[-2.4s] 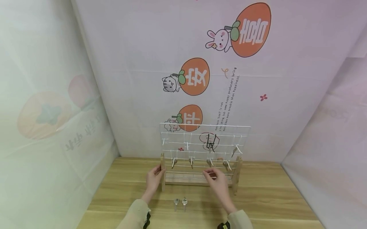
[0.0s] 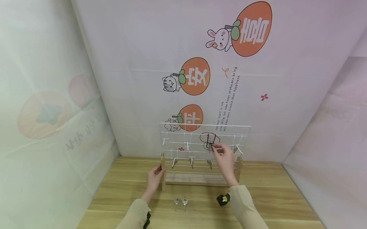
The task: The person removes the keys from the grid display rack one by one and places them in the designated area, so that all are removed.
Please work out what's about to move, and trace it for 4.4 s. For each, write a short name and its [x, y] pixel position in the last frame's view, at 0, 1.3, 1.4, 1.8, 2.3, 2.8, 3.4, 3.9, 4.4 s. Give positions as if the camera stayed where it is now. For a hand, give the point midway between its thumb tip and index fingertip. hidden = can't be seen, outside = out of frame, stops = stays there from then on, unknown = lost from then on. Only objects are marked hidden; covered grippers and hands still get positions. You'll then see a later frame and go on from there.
silver key: [210, 148] [206, 151] [206, 152] [206, 153] [208, 156] [209, 159] [209, 163] [205, 169] [204, 177]
right hand: [216, 147] [213, 148] [214, 149] [214, 150] [215, 153] [216, 155] [216, 157] [213, 166] [211, 174]

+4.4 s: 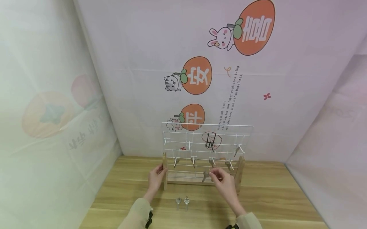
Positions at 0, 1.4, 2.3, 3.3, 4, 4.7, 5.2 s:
silver key: [205, 176] [200, 195] [196, 200] stops
right hand: [213, 173] [207, 191] [201, 196] [199, 198] [198, 198] [199, 199] [204, 196]

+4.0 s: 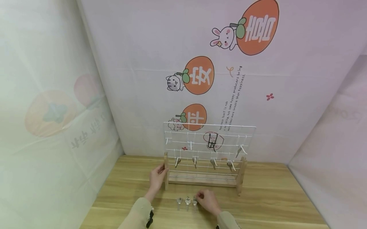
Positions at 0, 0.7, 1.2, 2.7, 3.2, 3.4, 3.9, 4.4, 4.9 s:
right hand: [199, 198] [200, 199] [205, 196] [234, 167] [245, 157] [248, 153] [247, 150] stops

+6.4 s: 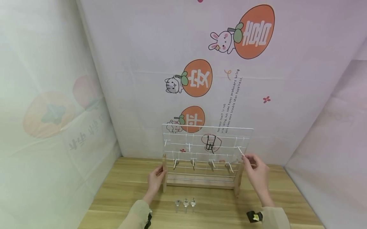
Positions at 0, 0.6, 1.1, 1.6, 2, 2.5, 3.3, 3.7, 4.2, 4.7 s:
silver key: [240, 160] [241, 163] [240, 165] [231, 172] [224, 180] [219, 188] [212, 199] [208, 203] [204, 204] [201, 205]
right hand: [247, 157] [250, 160] [249, 163] [240, 170] [231, 177] [224, 186] [217, 195] [212, 198] [207, 199] [203, 199]

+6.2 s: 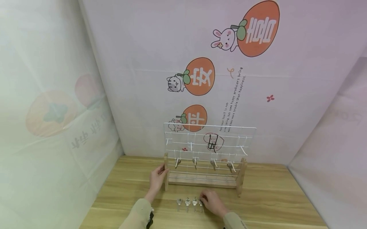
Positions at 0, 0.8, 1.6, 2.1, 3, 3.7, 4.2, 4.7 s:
right hand: [204, 199] [204, 198] [198, 187] [189, 180] [183, 167] [181, 163] stops

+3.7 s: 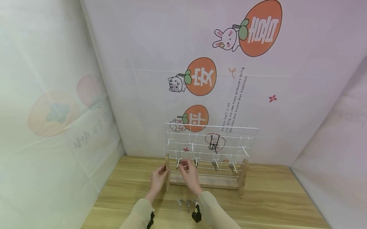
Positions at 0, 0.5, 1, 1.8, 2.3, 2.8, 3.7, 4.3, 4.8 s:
silver key: [178, 165] [177, 166] [177, 167] [176, 171] [175, 174] [176, 175] [185, 179] [200, 186] [208, 193]
right hand: [183, 164] [182, 164] [182, 165] [182, 166] [182, 168] [182, 170] [191, 177] [205, 184] [212, 193]

